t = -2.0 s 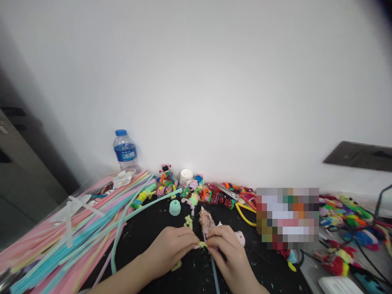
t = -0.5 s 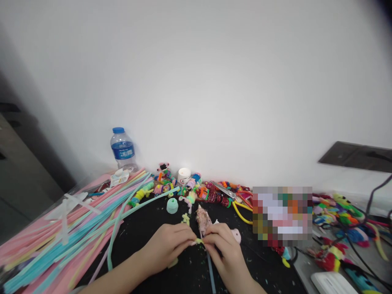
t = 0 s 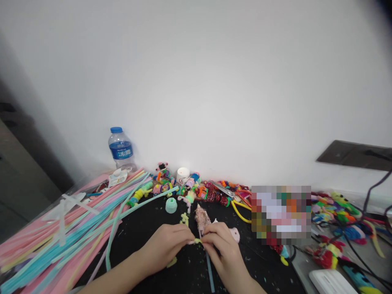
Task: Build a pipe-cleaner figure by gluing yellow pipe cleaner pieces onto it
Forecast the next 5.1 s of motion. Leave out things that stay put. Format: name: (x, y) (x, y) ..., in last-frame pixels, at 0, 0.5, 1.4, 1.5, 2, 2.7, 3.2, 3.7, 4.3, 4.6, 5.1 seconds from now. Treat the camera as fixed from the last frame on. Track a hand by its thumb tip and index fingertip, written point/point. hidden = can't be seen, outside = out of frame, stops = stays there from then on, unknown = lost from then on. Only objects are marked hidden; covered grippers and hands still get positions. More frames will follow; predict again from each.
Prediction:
short yellow pipe cleaner piece: (197, 240) (197, 239) (179, 233) stops
short yellow pipe cleaner piece: (172, 262) (172, 262) (172, 262) (172, 262) (172, 262) (174, 261) (185, 247) (186, 239) (190, 235) (195, 246) (197, 257)
left hand: (190, 240)/(196, 246) (192, 238)/(198, 242) (175, 215)/(184, 212) (174, 215)/(184, 211) (178, 244)/(176, 246) (177, 276)/(174, 259) (188, 247)/(180, 245) (187, 245)/(180, 240) (192, 240)/(183, 243) (199, 248)/(192, 253) (203, 260)/(195, 263)
right hand: (206, 240)/(200, 244) (206, 240)/(200, 243) (213, 235)/(205, 236) (213, 235)/(205, 235) (217, 234)/(208, 233) (221, 229)/(214, 230) (222, 228)/(215, 225) (221, 227)/(214, 223) (202, 248)/(200, 234) (203, 247)/(199, 250) (208, 247)/(201, 250)

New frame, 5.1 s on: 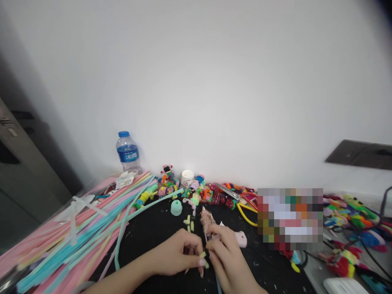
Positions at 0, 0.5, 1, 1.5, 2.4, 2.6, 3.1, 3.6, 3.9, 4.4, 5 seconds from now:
pink hot glue gun: (209, 224) (209, 224) (209, 224) (212, 232) (224, 229) stops
short yellow pipe cleaner piece: (203, 260) (209, 247) (208, 249) (189, 221) (193, 217) stops
left hand: (210, 264)/(202, 266) (206, 244)/(205, 251) (205, 247)/(204, 256) (190, 215)/(191, 220) (190, 220)/(191, 228) (190, 221)/(191, 229) (191, 221)/(192, 230) (190, 220)/(192, 229) stops
right hand: (214, 250)/(207, 253) (220, 241)/(212, 243) (218, 244)/(209, 245) (229, 245)/(215, 220) (220, 236)/(217, 236) (219, 237)/(216, 236) (219, 237)/(214, 232) (220, 236)/(213, 230) stops

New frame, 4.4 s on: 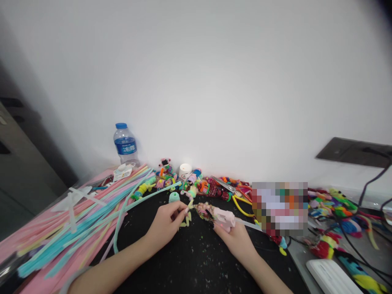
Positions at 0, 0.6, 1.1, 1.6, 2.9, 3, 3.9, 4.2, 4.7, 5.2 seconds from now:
pink hot glue gun: (218, 216) (218, 216) (218, 216) (211, 220) (205, 217) stops
short yellow pipe cleaner piece: (190, 206) (190, 206) (190, 205) (192, 209) (200, 233) (200, 233) (200, 233) (202, 230) (201, 232) (200, 233)
left hand: (187, 210)/(188, 217) (187, 209)/(187, 216) (187, 209)/(187, 216) (190, 211)/(187, 219) (200, 234)/(194, 239) (200, 233)/(194, 238) (201, 234)/(195, 239) (198, 234)/(198, 236) stops
right hand: (215, 223)/(209, 216) (215, 222)/(210, 218) (217, 221)/(215, 223) (226, 230)/(216, 213) (208, 235)/(204, 230) (209, 235)/(204, 232) stops

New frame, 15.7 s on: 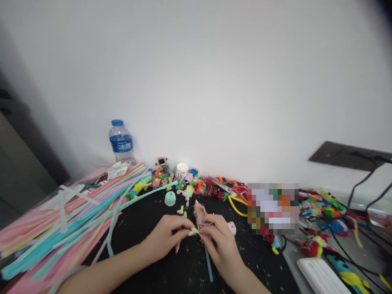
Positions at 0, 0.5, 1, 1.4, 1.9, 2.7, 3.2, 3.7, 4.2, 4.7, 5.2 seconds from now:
pink hot glue gun: (201, 216) (201, 216) (201, 216) (201, 216) (204, 224) (215, 220) stops
short yellow pipe cleaner piece: (195, 230) (196, 230) (195, 231) (190, 219) (179, 224) stops
left hand: (193, 231)/(195, 236) (194, 231)/(198, 232) (194, 230)/(197, 235) (189, 218)/(190, 223) (178, 198)/(178, 202) (186, 210)/(183, 214) (186, 213)/(185, 217) (187, 211)/(185, 215) (186, 210)/(184, 215) stops
right hand: (203, 233)/(198, 235) (204, 235)/(197, 238) (202, 237)/(197, 239) (206, 233)/(200, 232) (218, 234)/(210, 217) (211, 227)/(212, 231) (210, 228)/(211, 231) (210, 229)/(210, 230) (209, 229)/(207, 226) (208, 229)/(206, 226) (207, 231)/(206, 228)

